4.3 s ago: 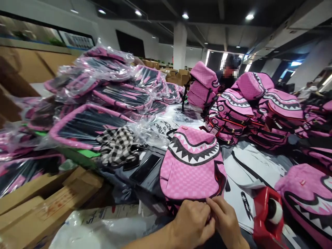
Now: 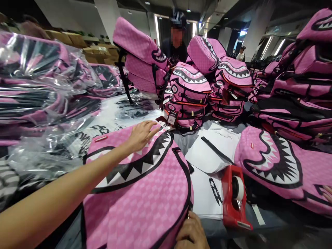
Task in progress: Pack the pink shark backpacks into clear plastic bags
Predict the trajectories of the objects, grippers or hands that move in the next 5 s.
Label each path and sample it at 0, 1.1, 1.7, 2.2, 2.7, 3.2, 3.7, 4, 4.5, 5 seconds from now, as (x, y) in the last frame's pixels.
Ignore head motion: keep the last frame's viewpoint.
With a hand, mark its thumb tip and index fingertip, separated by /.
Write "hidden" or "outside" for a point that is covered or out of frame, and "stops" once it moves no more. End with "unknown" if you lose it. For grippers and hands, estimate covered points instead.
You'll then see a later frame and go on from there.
pink shark backpack: (137, 190) (119, 199) stops
translucent white wrapping sheet: hidden (200, 191) (211, 195) outside outside outside outside outside outside outside
left hand: (156, 129)/(157, 128) outside/(171, 248) outside outside outside outside outside outside outside outside
right hand: (176, 246)/outside (203, 197)/(204, 201) (216, 200)/(212, 199) outside outside outside outside/(167, 247) (193, 235)/(200, 235) (182, 220)/(191, 213) outside

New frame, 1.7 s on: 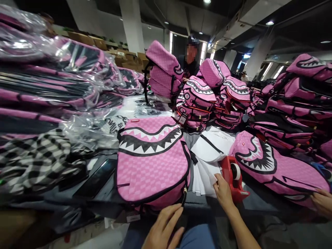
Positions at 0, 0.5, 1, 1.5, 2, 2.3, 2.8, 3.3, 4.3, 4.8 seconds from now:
pink shark backpack: (153, 163) (153, 163) (153, 163) (153, 163) (153, 163) (153, 163) (153, 163) (153, 163) (150, 162) (142, 147)
translucent white wrapping sheet: (210, 177) (189, 225) (167, 222) (164, 218) (171, 217) (179, 217) (179, 205) (170, 214) (161, 208) (148, 167)
left hand: (179, 225)/(184, 207) (188, 226)/(197, 209) (149, 214)/(151, 216) (156, 223)/(160, 219) (162, 219)/(167, 213) (159, 220)/(165, 213) (162, 221)/(166, 216) (155, 223)/(160, 217) (144, 212)/(143, 214) (141, 167)/(128, 167)
right hand: (214, 181)/(211, 180) (193, 217)/(191, 201) (182, 202)/(183, 204) (183, 208)/(172, 204) (184, 212)/(179, 200) (197, 197)/(200, 202) (190, 184)/(196, 183) (180, 207)/(181, 207) unknown

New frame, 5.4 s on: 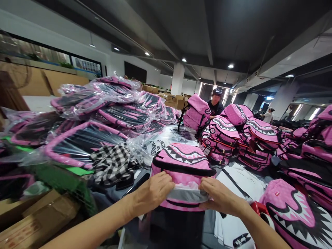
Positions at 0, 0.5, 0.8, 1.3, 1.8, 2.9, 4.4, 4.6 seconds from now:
pink shark backpack: (183, 174) (183, 177) (183, 177) (183, 177) (184, 187) (184, 185) (187, 184) (187, 184)
translucent white wrapping sheet: (187, 194) (187, 201) (190, 203) (187, 213) (185, 246) (189, 248) (202, 247) (206, 239)
left hand: (171, 186)/(173, 192) (170, 194)/(175, 198) (174, 203)/(180, 205) (173, 223)/(176, 218) outside/(175, 241) outside/(177, 248) outside outside
right hand: (197, 205)/(202, 197) (205, 204)/(199, 200) (209, 194)/(202, 200) (203, 208)/(197, 213) (204, 240)/(196, 230) (200, 241)/(200, 240) (208, 224)/(208, 241) (216, 223)/(211, 231)

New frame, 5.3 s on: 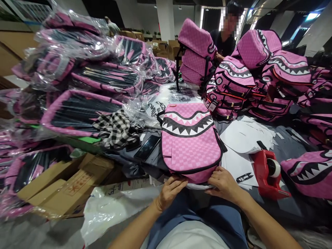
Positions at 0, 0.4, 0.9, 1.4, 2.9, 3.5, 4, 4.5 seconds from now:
translucent white wrapping sheet: (197, 186) (198, 186) (198, 186) (213, 188) (224, 179) stops
piece of clear tape: hidden hidden hidden hidden (281, 189) (267, 200) (220, 190) hidden
left hand: (179, 188)/(187, 183) (183, 183)/(185, 182) (182, 184)/(186, 182) (214, 191)/(211, 193) (220, 189)/(217, 197) (222, 186)/(220, 187) (223, 192)/(221, 189) (218, 191)/(226, 187)
right hand: (205, 189)/(211, 187) (207, 190)/(212, 188) (209, 183)/(210, 188) (214, 185)/(213, 184) (284, 185)/(280, 191) (268, 199)/(263, 204) (220, 189)/(217, 195) (210, 186)/(210, 184)

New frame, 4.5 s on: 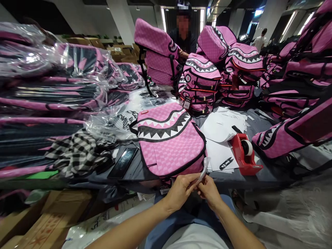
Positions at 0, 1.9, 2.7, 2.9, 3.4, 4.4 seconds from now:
pink shark backpack: (171, 142) (156, 148) stops
translucent white wrapping sheet: (203, 171) (142, 194) stops
translucent white wrapping sheet: hidden (213, 155) (213, 155) (213, 155) (210, 190) (181, 204)
right hand: (192, 180)/(195, 179) (174, 164)/(173, 163) (213, 155)/(214, 157) (212, 160)/(214, 163) (215, 180)/(216, 176) (196, 188)/(198, 191)

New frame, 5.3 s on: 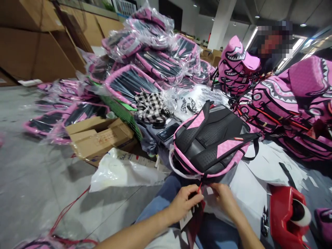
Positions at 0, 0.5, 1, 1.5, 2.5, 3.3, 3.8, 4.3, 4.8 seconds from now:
translucent white wrapping sheet: (210, 199) (201, 192) (211, 197) (198, 187) (199, 189) (203, 199) (207, 201) (210, 199) (207, 201)
piece of clear tape: hidden hidden hidden hidden hidden hidden hidden (310, 244) outside
left hand: (203, 194)/(200, 200) (199, 198)/(194, 195) (200, 181)/(199, 178) (200, 179)/(200, 180) (203, 182)/(202, 181) (204, 182)/(202, 178) (207, 185)/(203, 180) stops
right hand: (212, 188)/(209, 191) (205, 181)/(204, 178) (214, 180)/(208, 177) (203, 184)/(201, 182) (204, 183)/(201, 183) (206, 178)/(203, 180) (219, 189)/(219, 189) (316, 240)/(303, 242) (292, 247)/outside

